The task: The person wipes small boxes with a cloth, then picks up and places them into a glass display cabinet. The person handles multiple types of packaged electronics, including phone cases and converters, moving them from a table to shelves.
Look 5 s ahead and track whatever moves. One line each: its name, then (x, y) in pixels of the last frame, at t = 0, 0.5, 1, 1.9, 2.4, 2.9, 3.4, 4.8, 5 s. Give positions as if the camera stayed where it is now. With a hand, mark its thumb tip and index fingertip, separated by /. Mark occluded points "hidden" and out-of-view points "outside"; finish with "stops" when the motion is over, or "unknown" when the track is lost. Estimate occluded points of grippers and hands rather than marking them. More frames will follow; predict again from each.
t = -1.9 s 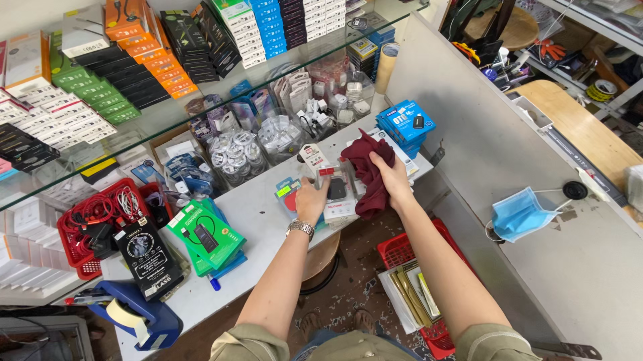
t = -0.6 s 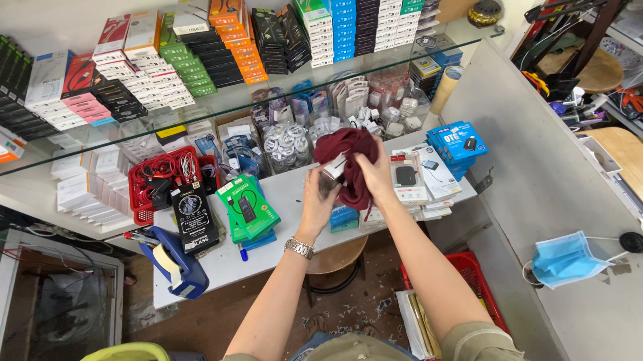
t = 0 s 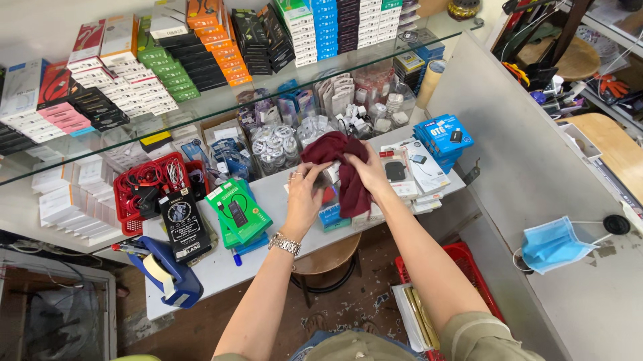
maroon cloth: (344, 165) (398, 147) (372, 161) (317, 161) (319, 161) (315, 188) (360, 165) (307, 183) (327, 174)
white box with black earbud case: (328, 175) (350, 171) (357, 176) stops
blue box with red earbud case: (333, 210) (333, 210) (332, 191) (284, 167) (291, 170) (283, 163) (301, 199) (293, 211) (293, 211)
teal box with red earbud case: hidden hidden hidden (320, 197) (320, 197) (320, 197) (320, 197) (282, 183) (285, 172)
left hand: (320, 191)/(329, 167) (343, 166)/(325, 155) (327, 171)/(309, 171) (280, 173)/(280, 176) (297, 188)/(279, 167) (290, 174)/(278, 159) (298, 197)/(275, 186) (286, 195)/(285, 173) (297, 194)/(283, 178)
right hand: (344, 155)/(347, 143) (413, 131)/(414, 125) (388, 141)/(381, 139) (317, 154)/(324, 138) (327, 143)/(313, 150) (316, 171)/(321, 164) (368, 148)/(370, 144) (298, 170)/(296, 156) (323, 153)/(320, 148)

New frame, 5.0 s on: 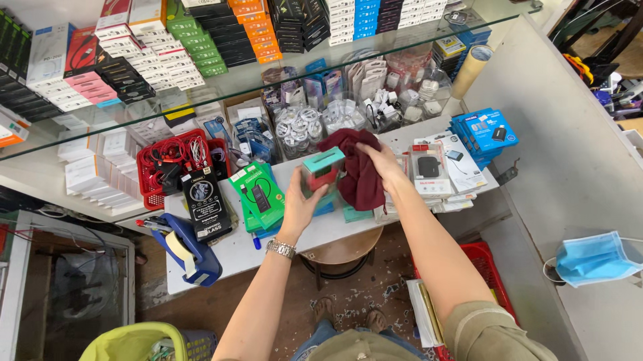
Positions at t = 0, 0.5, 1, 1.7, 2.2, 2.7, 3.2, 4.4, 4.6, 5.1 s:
maroon cloth: (358, 168) (348, 177) (380, 160) (386, 160) (395, 160) (368, 164) (359, 171) (340, 170) (345, 158) (360, 207)
teal box with red earbud case: (323, 168) (306, 167) (319, 171) (315, 179) (315, 179) (315, 179) (315, 179) (315, 179) (315, 179) hidden
teal box with gray earbud case: (357, 213) (357, 213) (357, 213) (361, 177) (363, 155) (365, 163) (363, 202) (304, 171) (295, 167) (299, 168)
left hand: (326, 188)/(313, 170) (299, 164)/(302, 160) (320, 165)/(297, 158) (366, 198)/(335, 173) (358, 180)/(342, 166) (343, 186)/(331, 163) (329, 194)/(332, 168) (304, 164)/(308, 165) (293, 163)/(288, 162) (305, 186)/(285, 181)
right hand: (357, 146)/(353, 140) (344, 172)/(352, 157) (382, 139)/(391, 130) (390, 139)/(394, 132) (409, 138)/(408, 133) (372, 146)/(377, 135) (360, 147)/(362, 137) (340, 146)/(351, 133) (347, 137)/(359, 126) (326, 181)/(331, 179)

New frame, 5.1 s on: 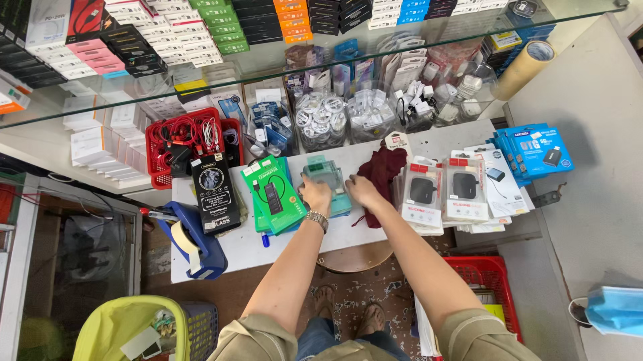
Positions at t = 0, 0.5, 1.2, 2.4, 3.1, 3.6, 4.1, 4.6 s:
blue box with red earbud case: hidden hidden (401, 224) outside outside outside outside outside
teal box with red earbud case: hidden hidden (414, 227) outside outside outside outside outside
teal box with gray earbud case: (325, 183) (331, 182) (414, 184) outside outside outside outside outside
left hand: (322, 182)/(300, 174) (315, 177)/(321, 189) (385, 171)/(386, 188) outside outside outside outside outside
right hand: (346, 180)/(350, 177) (344, 182)/(336, 190) (425, 180)/(411, 185) outside outside outside outside outside

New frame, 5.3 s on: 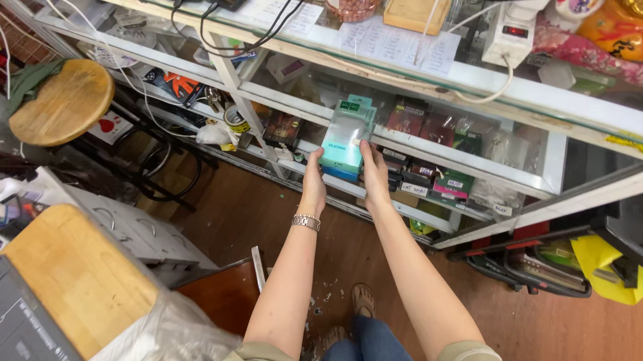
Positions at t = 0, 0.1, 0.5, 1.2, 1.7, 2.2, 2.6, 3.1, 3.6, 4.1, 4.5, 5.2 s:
blue box with red earbud case: (340, 173) (343, 160) (357, 120) (363, 125) stops
teal box with red earbud case: (340, 166) (343, 153) (358, 112) (370, 118) stops
teal box with gray earbud case: (348, 134) (351, 121) (361, 95) (375, 103) stops
left hand: (317, 151)/(329, 148) (321, 137)/(332, 136) (341, 96)/(343, 95) (315, 174)/(320, 168) (269, 271)/(273, 259) outside outside outside outside outside outside outside
right hand: (366, 144)/(367, 144) (367, 131)/(367, 135) (381, 92)/(379, 98) (347, 163)/(338, 166) (294, 253)/(290, 250) outside outside outside outside outside outside outside

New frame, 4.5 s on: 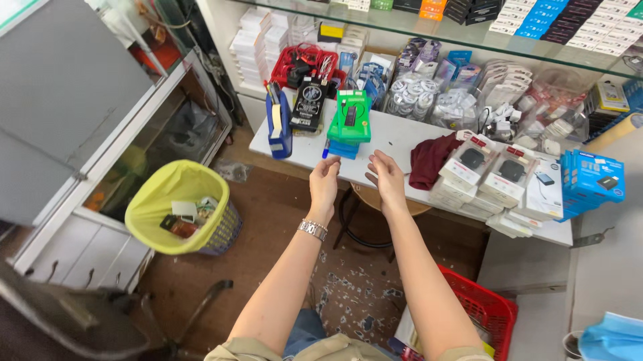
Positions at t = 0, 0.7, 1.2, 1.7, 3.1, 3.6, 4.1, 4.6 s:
green converter box: (351, 114) (352, 121) (349, 128) (388, 116) outside outside outside outside
green converter box: hidden hidden hidden (354, 112) outside outside outside outside
left hand: (336, 163)/(339, 157) (344, 128)/(337, 130) (336, 132)/(335, 131) (337, 117)/(346, 119) outside outside outside outside
right hand: (376, 159)/(375, 152) (356, 141)/(370, 142) (357, 140)/(362, 144) (393, 134)/(398, 135) outside outside outside outside

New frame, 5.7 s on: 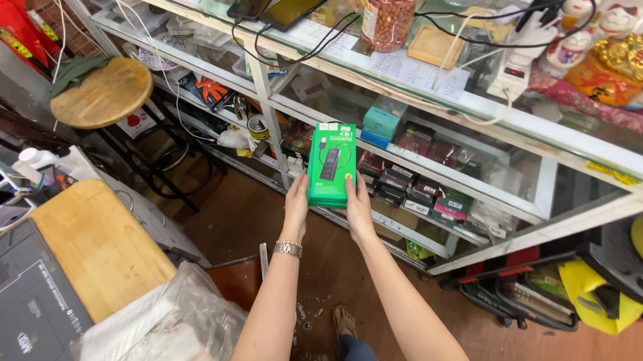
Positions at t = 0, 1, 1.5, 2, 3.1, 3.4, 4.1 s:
green converter box: (333, 162) (356, 109) (356, 109) (356, 109) (356, 109) (356, 109) hidden
green converter box: (330, 203) (347, 133) (347, 133) hidden hidden hidden hidden
left hand: (309, 174)/(308, 166) (330, 150)/(327, 144) (298, 222)/(295, 209) (256, 343)/(257, 323) outside outside unknown
right hand: (350, 179)/(353, 170) (351, 155)/(352, 151) (333, 213)/(323, 206) (301, 322)/(290, 308) outside outside outside

